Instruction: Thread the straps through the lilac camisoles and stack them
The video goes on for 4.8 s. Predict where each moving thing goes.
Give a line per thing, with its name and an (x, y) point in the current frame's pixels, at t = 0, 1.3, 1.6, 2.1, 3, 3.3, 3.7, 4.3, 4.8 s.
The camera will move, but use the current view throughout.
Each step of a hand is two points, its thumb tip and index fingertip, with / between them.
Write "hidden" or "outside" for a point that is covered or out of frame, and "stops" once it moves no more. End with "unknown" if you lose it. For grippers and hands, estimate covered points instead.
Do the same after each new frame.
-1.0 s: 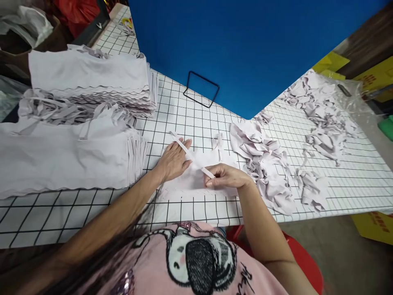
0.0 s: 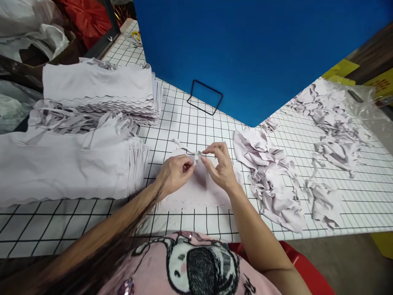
lilac camisole: (198, 188) (200, 191) (200, 191) (200, 191) (203, 186) (201, 184) (201, 183) (204, 182) (207, 183)
left hand: (195, 167)/(194, 171) (194, 170)/(192, 172) (195, 170)/(192, 173) (196, 169)/(192, 172) (195, 172)/(193, 171) (182, 184)/(183, 166) (171, 203)/(173, 183) (188, 144)/(188, 146) (169, 181)/(163, 177)
right hand: (202, 158)/(199, 153) (197, 166)/(195, 167) (197, 166)/(196, 168) (197, 166)/(196, 168) (197, 137)/(194, 138) (209, 148)/(207, 134) (232, 206)/(231, 187) (230, 207)/(232, 187) (247, 201)/(247, 197)

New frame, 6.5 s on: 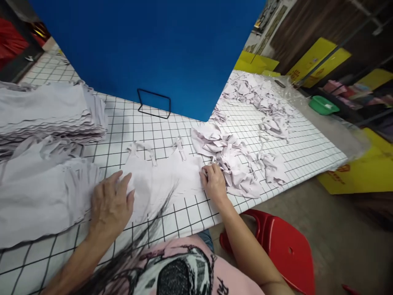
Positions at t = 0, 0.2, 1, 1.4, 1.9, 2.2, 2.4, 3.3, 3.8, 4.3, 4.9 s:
lilac camisole: (232, 160) (235, 157) (206, 162) (167, 148) (179, 173) (176, 169) (167, 183) (176, 177) (186, 165) (176, 165) (197, 151)
crumpled lilac camisole: (246, 184) (246, 184) (246, 184) (256, 179) (264, 188) stops
left hand: (132, 190)/(128, 174) (136, 194)/(135, 175) (204, 162)/(207, 164) (121, 122)/(142, 115) (202, 158)/(194, 148) (125, 164)/(128, 161) (130, 199)/(133, 196) (163, 187)/(152, 200) (163, 160)/(173, 164) (161, 134)/(151, 126) (164, 217)/(179, 194)
right hand: (205, 172)/(205, 168) (222, 167)/(225, 164) (215, 144)/(210, 147) (226, 163)/(222, 156) (192, 181)/(172, 158) (195, 174)/(197, 171) (189, 211)/(187, 199) (184, 160)/(187, 163) (205, 144)/(206, 150) (220, 128)/(220, 118) (249, 30)/(245, 61)

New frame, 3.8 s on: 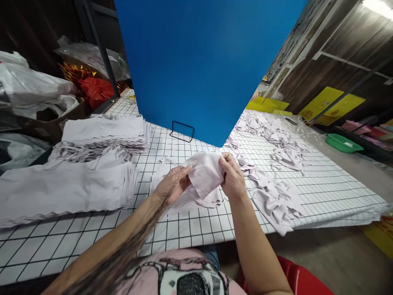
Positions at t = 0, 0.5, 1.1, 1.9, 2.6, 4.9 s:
lilac camisole: (204, 175) (200, 175) (216, 167) (195, 151) (185, 193) (184, 179)
left hand: (194, 164)/(199, 168) (207, 143)/(198, 141) (197, 192)/(203, 186) (142, 132)/(141, 136) (156, 216)/(145, 220) (159, 185)/(156, 184)
right hand: (222, 157)/(221, 162) (231, 146)/(231, 142) (243, 109)/(244, 117) (261, 129)/(258, 135) (220, 210)/(222, 215) (215, 182)/(220, 183)

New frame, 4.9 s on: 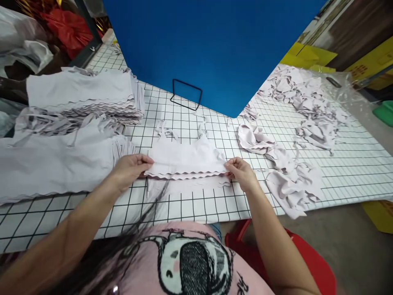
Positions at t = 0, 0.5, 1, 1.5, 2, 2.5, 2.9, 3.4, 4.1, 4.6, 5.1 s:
lilac camisole: (185, 159) (186, 168) stops
left hand: (156, 165)/(153, 163) (155, 182)/(152, 175) (152, 180)/(150, 173) (165, 180)/(167, 165) (207, 164)/(211, 155) (212, 162)/(215, 151) (210, 161)/(216, 150) (208, 164)/(217, 150) (212, 166)/(216, 150) (210, 161)/(215, 153) (206, 149)/(207, 151)
right hand: (224, 162)/(230, 164) (225, 176)/(231, 177) (224, 175)/(224, 165) (214, 179)/(215, 164) (209, 139)/(210, 141) (207, 130)/(208, 131) (222, 185)/(212, 182) (207, 164)/(215, 166) (222, 166)/(218, 168) (213, 134)/(213, 137) (208, 146)/(211, 150)

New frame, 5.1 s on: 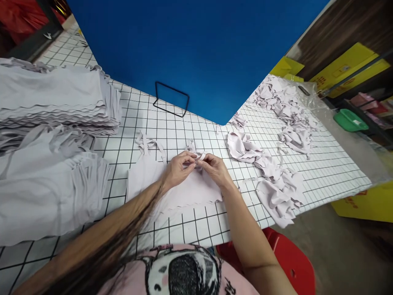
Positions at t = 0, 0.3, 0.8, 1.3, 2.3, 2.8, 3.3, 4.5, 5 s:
lilac camisole: (175, 186) (175, 187) (175, 187) (175, 186) (175, 188) (174, 185) (177, 185) (166, 191) (168, 190)
left hand: (196, 164)/(197, 166) (196, 165)/(197, 167) (198, 169)/(197, 169) (198, 171)/(196, 173) (200, 172)/(197, 173) (199, 173)/(195, 173) (204, 176)/(204, 160) (161, 177)/(163, 162) (161, 177)/(164, 163)
right hand: (199, 161)/(201, 164) (202, 160)/(199, 153) (201, 166)/(201, 166) (199, 169)/(199, 170) (205, 166)/(203, 171) (204, 137)/(203, 139) (197, 139)/(198, 140) (133, 143)/(139, 142) (130, 96)/(129, 106)

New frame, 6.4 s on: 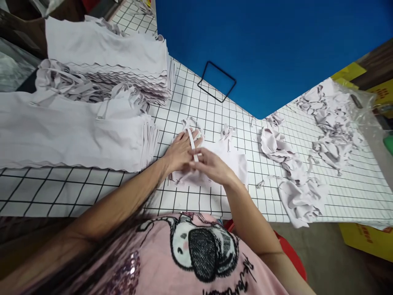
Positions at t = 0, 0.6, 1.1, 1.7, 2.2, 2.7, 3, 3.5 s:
left hand: (198, 153)/(202, 139) (199, 152)/(204, 150) unknown
right hand: (190, 163)/(189, 154) (211, 136)/(205, 130) (207, 144)/(205, 136) (201, 148)/(196, 147) (200, 149)/(196, 141) (201, 145)/(195, 139) (199, 144)/(196, 141) (199, 147)/(198, 145)

